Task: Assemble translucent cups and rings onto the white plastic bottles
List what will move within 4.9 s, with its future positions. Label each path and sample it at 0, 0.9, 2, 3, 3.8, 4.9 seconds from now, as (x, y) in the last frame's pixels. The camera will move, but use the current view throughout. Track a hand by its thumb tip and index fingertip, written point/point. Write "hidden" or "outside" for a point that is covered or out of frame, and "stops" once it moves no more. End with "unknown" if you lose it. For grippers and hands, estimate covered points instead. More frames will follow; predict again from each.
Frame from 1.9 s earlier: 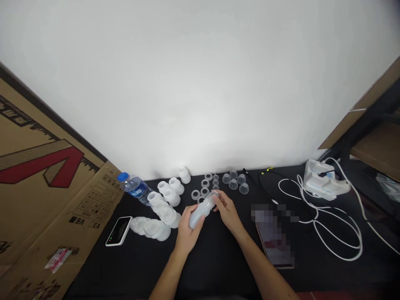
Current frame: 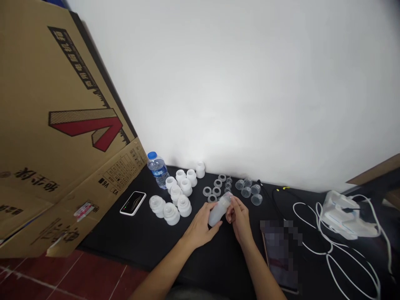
white plastic bottle with clear cap: (219, 210) (213, 208) (198, 209) (187, 204) stops
translucent screw ring: (212, 198) (212, 198) (212, 198) (212, 198) (214, 202) (220, 194)
clear silicone nipple: hidden (221, 201) (221, 201) (221, 201) (222, 204) (228, 197)
left hand: (218, 222)/(218, 205) (212, 220)/(211, 209) (196, 230)/(192, 217) (210, 217)/(215, 205) (214, 204)/(215, 205) (219, 192)/(218, 195)
right hand: (232, 198)/(228, 198) (211, 219)/(215, 213) (200, 220)/(199, 206) (224, 203)/(221, 197) (222, 206)/(220, 203) (230, 197)/(234, 193)

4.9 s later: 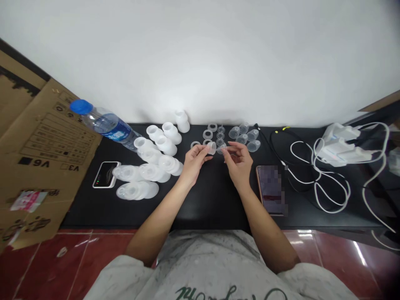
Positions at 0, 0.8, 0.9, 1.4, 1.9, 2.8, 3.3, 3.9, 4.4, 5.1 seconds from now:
white plastic bottle: (166, 145) (166, 145) (166, 145) (166, 145) (166, 145) (166, 145) (166, 145) (166, 145) (167, 138) (214, 156)
translucent screw ring: (211, 148) (214, 147) (215, 147) (214, 148) (213, 147) (218, 153) (226, 158) (222, 160) (223, 157) (230, 153)
clear silicone nipple: (221, 149) (217, 148) (218, 148) (216, 148) (214, 147) (219, 152) (226, 159) hidden hidden hidden
left hand: (210, 146)/(208, 150) (214, 149)/(212, 147) (213, 148)/(211, 147) (215, 150)/(210, 143) (217, 154)/(211, 141) (221, 159)/(216, 148) (226, 166)/(230, 156) (162, 138)/(159, 139) (175, 138)/(167, 141) (217, 162)/(219, 151)
right hand: (223, 150)/(229, 143) (218, 153)/(221, 146) (218, 154)/(221, 147) (218, 154)/(219, 147) (216, 159)/(217, 144) (224, 154)/(219, 145) (227, 150)/(225, 149) (220, 152)/(221, 157) (224, 151)/(221, 157) (232, 148)/(233, 146)

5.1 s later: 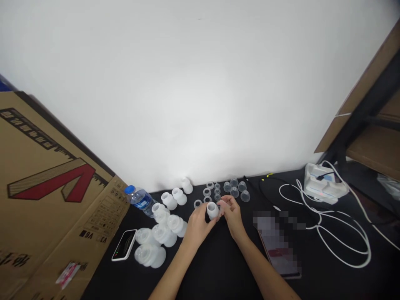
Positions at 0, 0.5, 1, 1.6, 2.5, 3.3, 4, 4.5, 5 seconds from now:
white plastic bottle: (212, 211) (206, 209) (205, 204) stops
translucent screw ring: (222, 206) (220, 206) (217, 201) (213, 203) (213, 209) (211, 208) (214, 208) stops
left hand: (214, 217)/(213, 206) (206, 210)/(201, 201) (200, 203)/(198, 200) (195, 201)/(192, 194) (196, 203)/(194, 199) (194, 201)/(194, 199) (196, 202)/(195, 199) (200, 204)/(197, 199) (201, 203)/(197, 198)
right hand: (220, 201)/(223, 199) (212, 207)/(220, 199) (217, 202)/(218, 195) (214, 205)/(216, 198) (216, 202)/(221, 217) (214, 204)/(218, 217) (216, 203)/(219, 216) (218, 201)/(226, 216) (219, 201)/(222, 214)

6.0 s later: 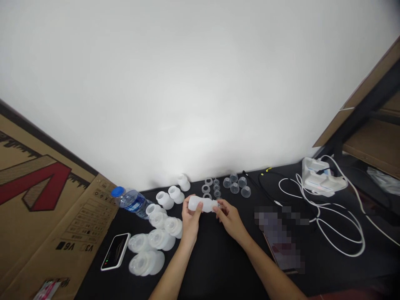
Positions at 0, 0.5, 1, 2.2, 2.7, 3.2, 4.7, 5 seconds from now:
white plastic bottle: (201, 204) (201, 207) (201, 204) (201, 207) (217, 213) (213, 218) (218, 222) (213, 220)
translucent screw ring: (215, 206) (215, 208) (216, 207) (215, 209) (219, 198) (212, 201) (219, 204) (215, 202)
clear silicone nipple: hidden (220, 208) hidden (219, 211) (220, 192) (211, 194) (220, 198) (216, 196)
left hand: (200, 202)/(194, 196) (201, 203)/(194, 201) (204, 205)/(202, 199) (204, 204)/(194, 200) (219, 214)/(217, 208) (205, 207)/(221, 214) (222, 217)/(225, 225) (219, 214)/(222, 222)
right hand: (214, 206)/(213, 205) (219, 201)/(216, 218) (219, 200)/(217, 214) (210, 214)/(211, 203) (223, 199)/(219, 196) (219, 201)/(214, 201) (221, 201)/(212, 208) (223, 200)/(209, 204)

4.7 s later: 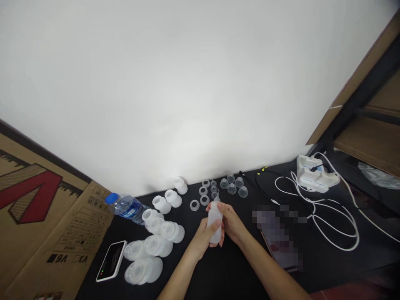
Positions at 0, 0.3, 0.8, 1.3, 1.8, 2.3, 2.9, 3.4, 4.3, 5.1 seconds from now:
white plastic bottle: (215, 224) (210, 222) (213, 220) (209, 216) (208, 217) (205, 218) (204, 223) (212, 232) (208, 227) (213, 233)
translucent screw ring: (216, 206) (212, 204) (214, 203) (205, 200) (206, 200) (203, 201) (203, 206) (213, 213) (207, 209) (216, 215)
clear silicone nipple: (216, 200) (212, 198) (215, 198) (204, 194) (206, 194) (203, 196) (202, 200) (214, 206) (207, 203) (218, 209)
translucent cup cap: (232, 189) (232, 189) (232, 189) (232, 189) (228, 196) (225, 201) (226, 200) (227, 201) (228, 204) (223, 199)
left hand: (220, 219)/(223, 227) (216, 216)/(219, 224) (221, 218)/(219, 217) (210, 211)/(209, 203) (203, 207)/(211, 205) (197, 205)/(210, 204) (197, 206)/(210, 206) (207, 210)/(219, 218) (203, 207)/(213, 209) (215, 213)/(218, 215)
right hand: (218, 202)/(209, 210) (219, 201)/(206, 206) (215, 205)/(208, 205) (222, 196)/(232, 182) (226, 198)/(228, 188) (224, 201)/(225, 194) (224, 199)/(226, 194) (215, 204)/(213, 204) (222, 199)/(220, 198) (228, 192)/(226, 194)

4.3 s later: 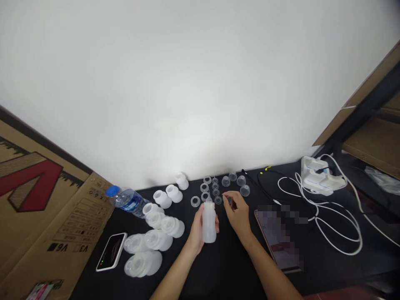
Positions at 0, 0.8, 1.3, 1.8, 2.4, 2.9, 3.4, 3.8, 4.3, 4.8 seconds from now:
white plastic bottle: (209, 224) (214, 231) (213, 226) (208, 220) (207, 221) (208, 222) stops
translucent screw ring: (209, 206) (218, 213) (217, 208) (210, 204) (209, 204) (209, 205) stops
clear silicone nipple: (209, 200) (219, 206) (218, 202) hidden hidden hidden hidden hidden hidden hidden
translucent cup cap: (230, 202) (225, 196) (218, 199) (210, 197) (210, 197) (208, 200) (208, 201) (209, 200) (211, 201) (207, 202)
left hand: (204, 204)/(215, 206) (217, 211)/(219, 213) (214, 208)/(217, 209) (202, 203)/(207, 201) (203, 202)/(207, 207) (203, 204)/(206, 196) (202, 205)/(207, 198) (204, 205)/(208, 202) (205, 206)/(209, 207) (201, 205)/(209, 204)
right hand: (225, 197)/(222, 196) (230, 190)/(228, 192) (220, 197)/(219, 195) (205, 237)/(216, 189) (204, 246)/(209, 196) (208, 239)/(211, 195) (211, 240)/(211, 196) (203, 243)/(212, 196) (208, 241)/(210, 198) (205, 240)/(211, 195)

